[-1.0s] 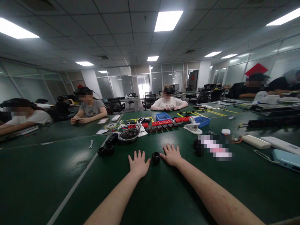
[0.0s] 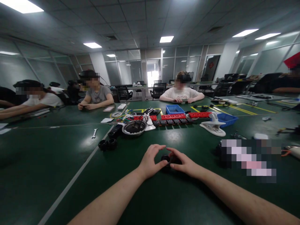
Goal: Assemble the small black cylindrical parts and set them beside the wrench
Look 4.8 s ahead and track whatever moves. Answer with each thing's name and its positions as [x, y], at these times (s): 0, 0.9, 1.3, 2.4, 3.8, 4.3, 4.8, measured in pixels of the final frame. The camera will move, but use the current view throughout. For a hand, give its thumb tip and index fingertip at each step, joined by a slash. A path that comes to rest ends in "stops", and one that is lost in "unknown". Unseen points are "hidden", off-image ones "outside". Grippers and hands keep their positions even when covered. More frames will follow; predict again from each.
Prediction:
left hand: [168, 161]/[167, 147] [171, 169]/[173, 156] [172, 165]/[170, 154] [173, 168]/[173, 155] [168, 173]/[171, 158] [172, 170]/[167, 157] [171, 174]/[170, 157]
right hand: [171, 166]/[166, 150] [171, 174]/[168, 163] [167, 169]/[170, 159] unknown

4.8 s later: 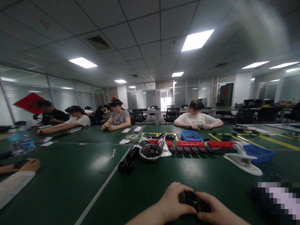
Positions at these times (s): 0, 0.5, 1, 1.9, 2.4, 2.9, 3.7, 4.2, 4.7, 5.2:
black cylindrical part: [190, 199] [190, 199] [192, 200] [193, 202] [191, 201] [189, 200] [187, 197] [188, 202] [188, 202] [187, 206]
left hand: [196, 216]/[193, 192] [196, 213]/[193, 190] [197, 213]/[192, 192] [198, 217]/[193, 198] [196, 216]/[190, 197] [195, 214]/[192, 196] [193, 209]/[187, 194] [195, 219]/[192, 196] [193, 215]/[190, 197] [192, 222]/[191, 200]
right hand: [197, 215]/[193, 204] [193, 212]/[187, 195] [194, 210]/[192, 198] [198, 222]/[191, 202] [193, 215]/[193, 204] [193, 220]/[193, 207] [192, 213]/[193, 205] [194, 219]/[191, 208] [191, 218]/[188, 199] outside/[186, 205]

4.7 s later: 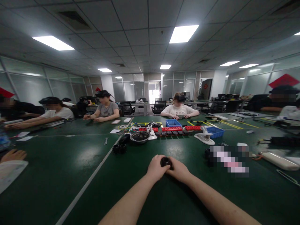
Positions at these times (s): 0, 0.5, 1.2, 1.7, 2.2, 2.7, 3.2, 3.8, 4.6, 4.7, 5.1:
black cylindrical part: [165, 162] [165, 164] [166, 164] [166, 163] [167, 165] [166, 164] [169, 168] [163, 164] [113, 154] [113, 154] [116, 156]
black ring-shaped part: hidden hidden hidden hidden hidden hidden hidden [174, 159] [171, 163] stops
left hand: [168, 167]/[167, 159] [167, 170]/[167, 160] [168, 170]/[168, 158] [168, 169]/[167, 160] [170, 171]/[169, 161] [168, 170]/[169, 159] [168, 175]/[166, 157] [167, 168]/[162, 165] [117, 157]/[112, 156] [117, 157]/[112, 157] [124, 159]/[117, 151]
right hand: [167, 170]/[166, 161] [169, 172]/[164, 164] [168, 172]/[166, 165] [165, 171]/[169, 166] [167, 173]/[169, 168] [169, 174]/[165, 164] [172, 162]/[169, 153] [172, 162]/[174, 155] [170, 168]/[170, 156] [170, 168]/[169, 156] [167, 171]/[166, 156]

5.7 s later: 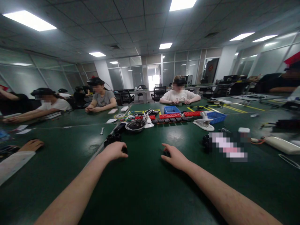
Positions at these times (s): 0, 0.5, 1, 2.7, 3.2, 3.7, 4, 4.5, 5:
black cylindrical part: [124, 150] [97, 138] [104, 144] [107, 144] stops
black cylindrical part: [206, 140] [206, 140] [206, 140] [182, 133] [152, 159] [162, 153] [162, 151] [163, 155] [163, 154]
left hand: [130, 155]/[128, 148] [100, 136]/[99, 134] [110, 142]/[106, 142] [151, 162]/[147, 144] [149, 166]/[149, 146] [161, 157]/[164, 148] [162, 154]/[163, 146] [162, 158]/[165, 149] [163, 157]/[164, 148]
right hand: [162, 156]/[162, 144] [161, 158]/[160, 150] [161, 159]/[160, 154] [177, 126]/[176, 125] [156, 169]/[151, 153] [163, 162]/[163, 153] [162, 156]/[167, 151] [166, 161]/[165, 154] [165, 163]/[161, 152]

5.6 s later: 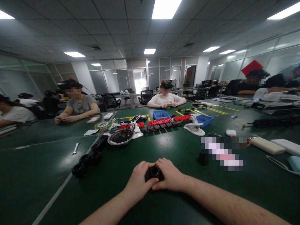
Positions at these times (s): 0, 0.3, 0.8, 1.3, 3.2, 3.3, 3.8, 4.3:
right hand: [153, 190]/[155, 171] [160, 187]/[157, 175] [158, 189]/[154, 174] [153, 184]/[156, 172] [162, 187]/[155, 171] [163, 167]/[154, 152] [159, 188]/[156, 174] [160, 187]/[155, 174]

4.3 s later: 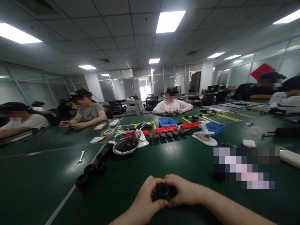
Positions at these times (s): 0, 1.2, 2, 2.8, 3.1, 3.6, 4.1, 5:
left hand: [166, 204]/[167, 185] [165, 198]/[166, 181] [165, 206]/[168, 187] [166, 207]/[168, 189] [165, 197]/[163, 183] [166, 208]/[167, 187] [165, 200]/[165, 182] [165, 203]/[166, 184]
right hand: [169, 208]/[163, 192] [171, 208]/[164, 191] [171, 210]/[169, 196] [170, 210]/[168, 195] [161, 203]/[166, 189] [171, 210]/[167, 194] [163, 210]/[161, 186] [169, 208]/[163, 193]

